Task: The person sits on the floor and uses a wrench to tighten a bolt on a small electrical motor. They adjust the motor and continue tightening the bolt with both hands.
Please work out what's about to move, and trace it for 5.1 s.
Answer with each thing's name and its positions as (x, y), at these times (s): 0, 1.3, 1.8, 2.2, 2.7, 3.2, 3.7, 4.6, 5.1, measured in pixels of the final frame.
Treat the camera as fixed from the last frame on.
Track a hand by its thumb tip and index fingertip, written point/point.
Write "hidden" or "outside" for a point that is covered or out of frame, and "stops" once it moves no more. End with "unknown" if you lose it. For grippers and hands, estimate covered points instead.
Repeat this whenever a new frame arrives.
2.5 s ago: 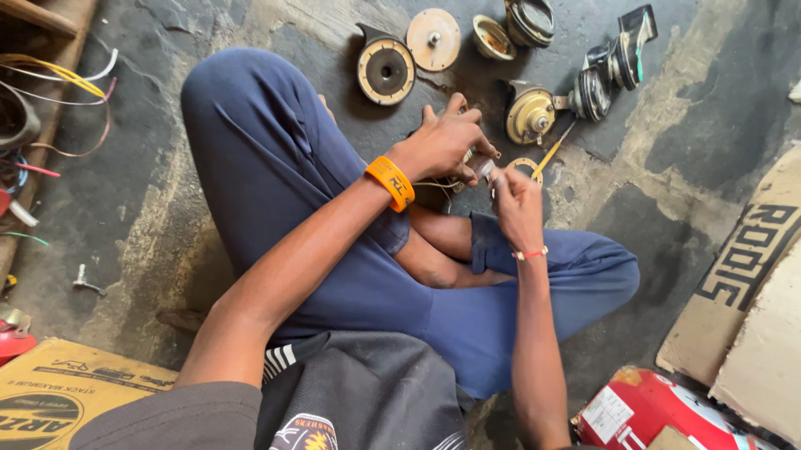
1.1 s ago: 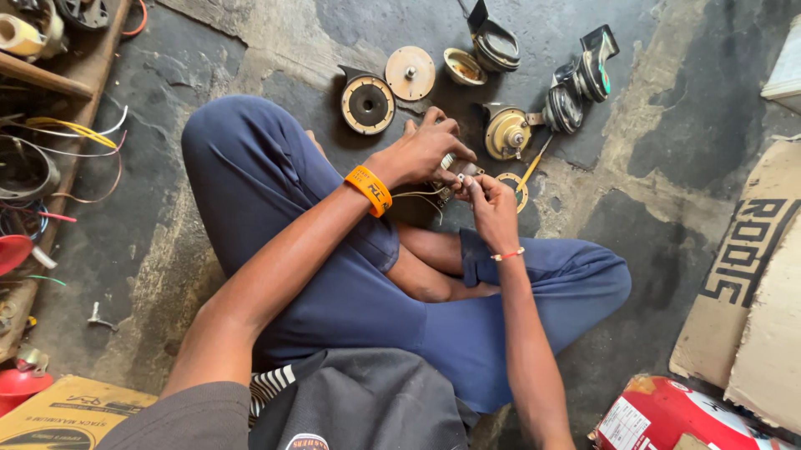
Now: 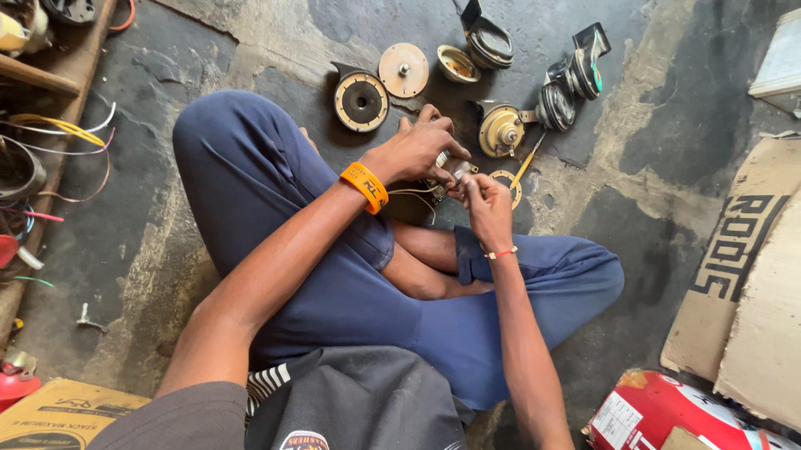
right hand: (465, 172)/(455, 184) (467, 177)/(457, 187) (463, 174)/(453, 186) (472, 180)/(468, 182) (464, 182)/(457, 191) (469, 180)/(462, 193) stops

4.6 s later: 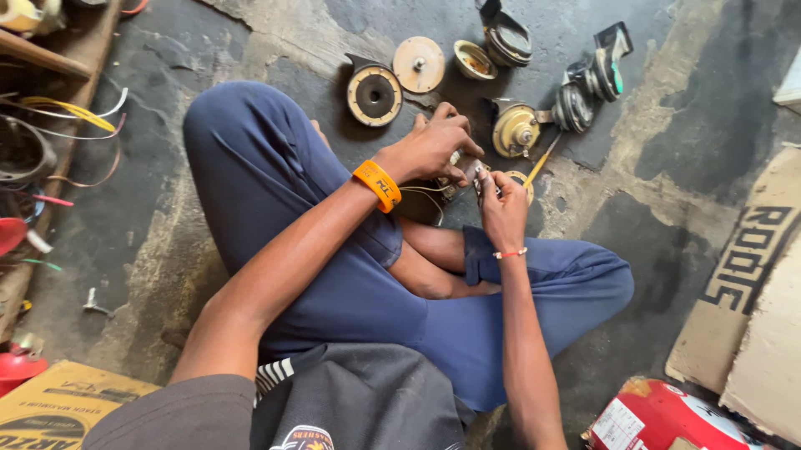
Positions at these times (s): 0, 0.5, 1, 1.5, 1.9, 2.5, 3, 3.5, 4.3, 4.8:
right hand: (480, 176)/(476, 195) (479, 178)/(474, 196) (475, 178)/(472, 197) (492, 178)/(488, 199) (477, 184)/(475, 205) (476, 182)/(471, 201) (475, 182)/(470, 199) (474, 181)/(473, 202) (493, 179)/(484, 191) (487, 180)/(490, 180)

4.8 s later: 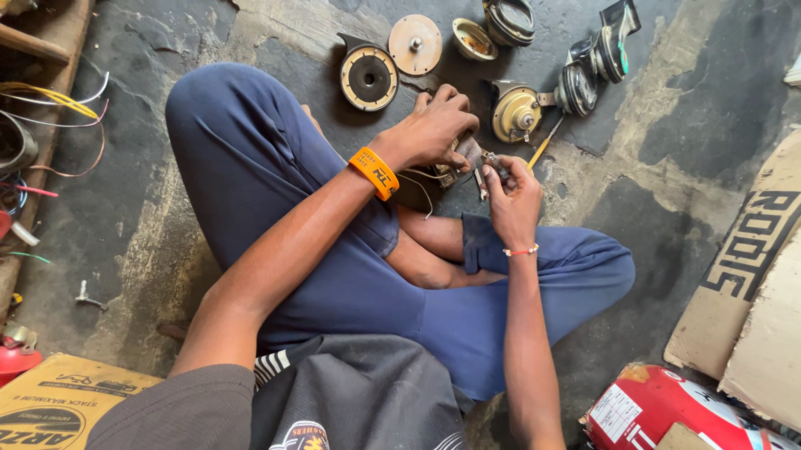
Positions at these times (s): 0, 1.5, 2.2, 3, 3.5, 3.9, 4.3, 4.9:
left hand: (463, 172)/(470, 134) (458, 178)/(479, 153) (459, 180)/(483, 149) stops
right hand: (487, 166)/(489, 166) (475, 166)/(475, 189) (480, 165)/(481, 189) (483, 161)/(484, 187) (477, 164)/(476, 188) (478, 164)/(477, 187) (479, 165)/(478, 189) (474, 165)/(471, 187)

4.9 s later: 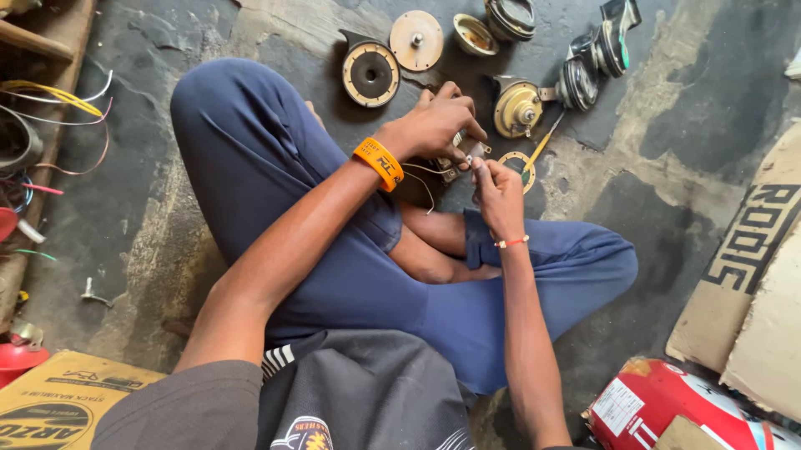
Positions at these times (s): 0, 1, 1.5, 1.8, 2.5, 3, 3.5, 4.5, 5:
right hand: (476, 162)/(472, 184) (480, 160)/(478, 182) (481, 158)/(482, 183) (480, 160)/(481, 184) (502, 158)/(491, 175) (481, 168)/(480, 170) (478, 171)/(471, 183) stops

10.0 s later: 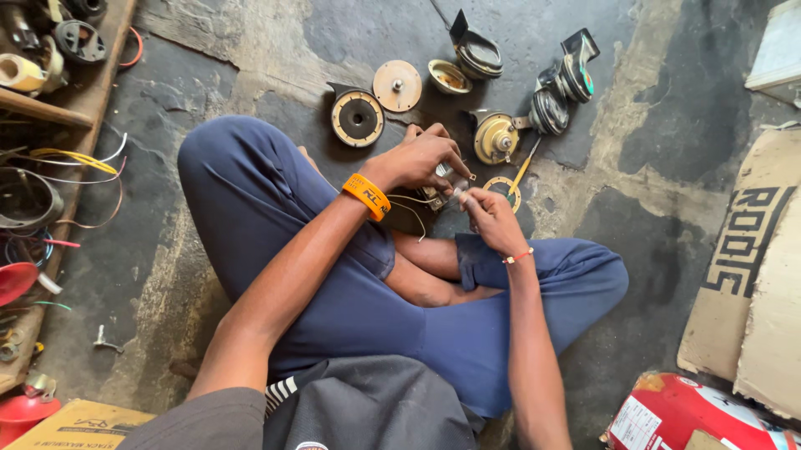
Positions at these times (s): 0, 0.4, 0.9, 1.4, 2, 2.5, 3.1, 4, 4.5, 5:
right hand: (461, 199)/(463, 216) (460, 198)/(461, 216) (464, 193)/(465, 212) (458, 198)/(460, 215) (473, 190)/(468, 200) (472, 194)/(469, 195) (461, 196)/(461, 212) stops

